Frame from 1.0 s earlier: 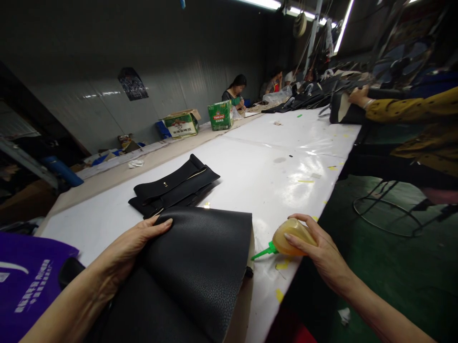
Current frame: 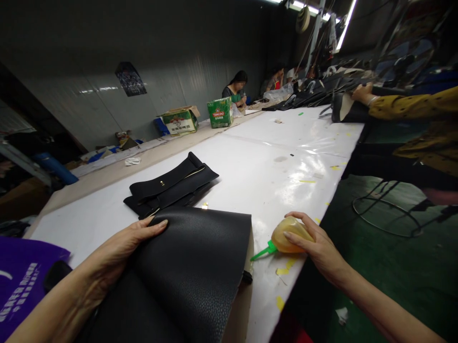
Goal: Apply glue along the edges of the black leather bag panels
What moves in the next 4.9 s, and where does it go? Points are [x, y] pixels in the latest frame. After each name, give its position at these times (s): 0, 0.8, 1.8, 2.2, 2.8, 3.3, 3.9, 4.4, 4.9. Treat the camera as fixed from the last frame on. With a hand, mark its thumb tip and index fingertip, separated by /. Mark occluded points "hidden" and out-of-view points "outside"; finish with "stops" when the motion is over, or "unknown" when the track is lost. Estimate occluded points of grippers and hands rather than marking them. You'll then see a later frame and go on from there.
black leather bag body with gold clasp: [179, 278] [182, 274] [183, 270] [182, 272] [181, 276] [180, 275] [172, 284] [170, 288] [169, 290]
glue bottle with green nozzle: [288, 236] [291, 238] [287, 222] [285, 222] [289, 229] [290, 242] [299, 265] [301, 274] [302, 267]
left hand: [173, 228]/[177, 219] [174, 227]/[175, 217] [175, 222]/[176, 215] [174, 224]/[177, 217] [174, 224]/[176, 216] [171, 224]/[175, 218] [165, 229]/[170, 223] [164, 231]/[168, 223] [162, 232]/[166, 224]
right hand: [286, 231]/[288, 219] [289, 230]/[291, 217] [284, 220]/[288, 209] [285, 219]/[288, 207] [288, 224]/[291, 212] [288, 234]/[289, 222] [301, 258]/[302, 244] [302, 264]/[304, 248] [305, 263]/[308, 246]

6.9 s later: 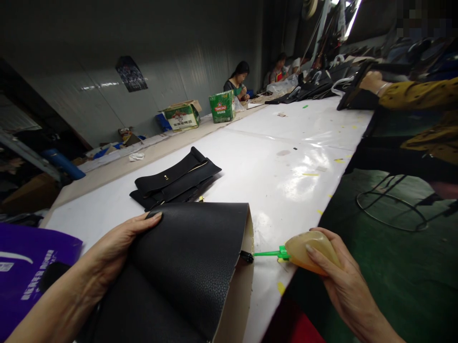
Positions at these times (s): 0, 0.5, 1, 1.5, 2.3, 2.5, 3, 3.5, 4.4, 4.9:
black leather bag body with gold clasp: [176, 273] [174, 275] [174, 275] [175, 276] [176, 276] [176, 275] [175, 282] [175, 289] [174, 295] [173, 297]
glue bottle with green nozzle: [308, 253] [303, 253] [295, 258] [295, 249] [294, 258] [297, 256] [293, 286] [297, 275] [302, 280] [300, 290]
left hand: [169, 221]/[173, 213] [163, 220]/[168, 213] [163, 221]/[168, 213] [163, 221]/[169, 214] [163, 219]/[169, 213] [163, 218]/[170, 212] [161, 219]/[168, 213] [161, 223]/[168, 215] stops
right hand: [310, 244]/[313, 231] [303, 246]/[309, 232] [298, 251]/[301, 234] [296, 245]/[300, 229] [295, 252]/[297, 234] [296, 252]/[298, 235] [292, 271]/[291, 250] [298, 277]/[299, 254] [304, 281]/[307, 258] [301, 286]/[304, 262]

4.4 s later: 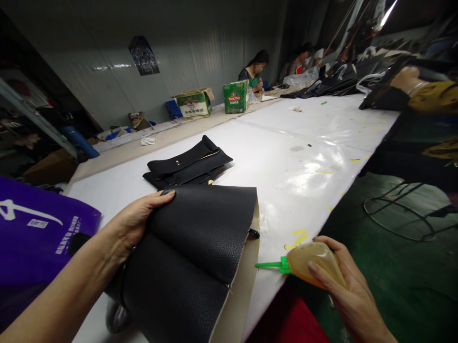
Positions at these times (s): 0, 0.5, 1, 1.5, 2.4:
glue bottle with green nozzle: [310, 265] [307, 273] [300, 312] [305, 279] [303, 262]
right hand: [313, 265]/[316, 247] [309, 269]/[313, 250] [304, 292]/[304, 267] [307, 282]/[312, 259] [306, 262]/[312, 241]

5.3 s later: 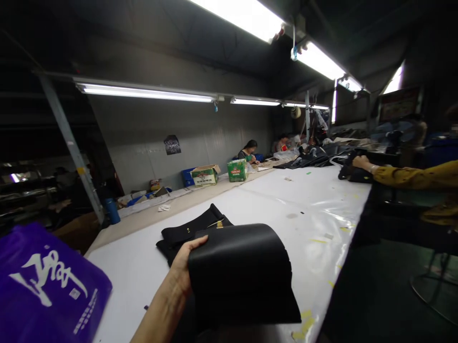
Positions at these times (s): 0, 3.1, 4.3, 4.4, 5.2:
black leather bag body with gold clasp: [242, 276] hidden [228, 274] [224, 272] [226, 269]
glue bottle with green nozzle: hidden hidden hidden [370, 300] [292, 252]

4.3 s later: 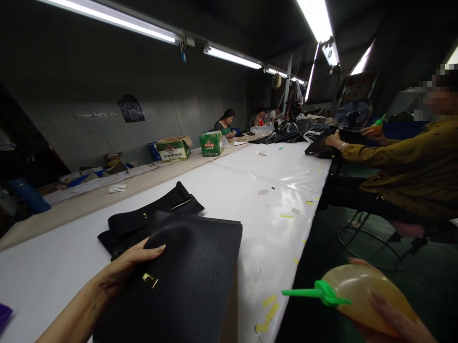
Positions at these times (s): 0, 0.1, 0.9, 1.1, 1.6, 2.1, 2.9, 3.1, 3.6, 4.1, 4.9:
black leather bag body with gold clasp: [179, 284] [174, 281] [184, 266] stops
glue bottle with green nozzle: hidden [345, 294] [263, 237] [262, 239] [260, 236] [260, 246] [262, 262] [262, 247] [260, 234] [259, 231] [263, 249]
left hand: [169, 247]/[171, 233] [165, 244]/[167, 230] [186, 236]/[186, 227] [186, 235]/[187, 228] [185, 234]/[186, 227] stops

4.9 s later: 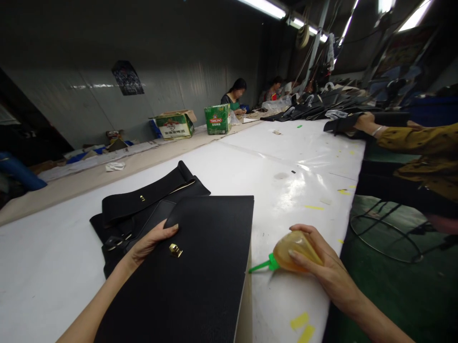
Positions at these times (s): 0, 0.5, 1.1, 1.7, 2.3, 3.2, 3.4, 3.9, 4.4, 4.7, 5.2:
black leather bag body with gold clasp: [186, 272] [183, 274] [182, 291] [180, 297] [178, 297] [179, 299] [179, 304] [180, 315] stops
glue bottle with green nozzle: [293, 253] [293, 254] [305, 313] [305, 292] [305, 338] [304, 329] [303, 293] outside outside outside outside
left hand: [181, 228]/[185, 214] [181, 229]/[184, 213] [178, 232]/[183, 216] [176, 234]/[182, 217] [174, 236]/[180, 218] [172, 235]/[179, 219] [172, 236]/[178, 219] [175, 238]/[181, 222] stops
right hand: [293, 251]/[294, 233] [295, 257]/[296, 238] [303, 298]/[298, 269] [305, 297]/[305, 269] [303, 320]/[298, 285] [302, 310]/[298, 278] [303, 295]/[304, 268] outside/[303, 304] outside/[309, 306] outside/[311, 305] outside/[308, 318]

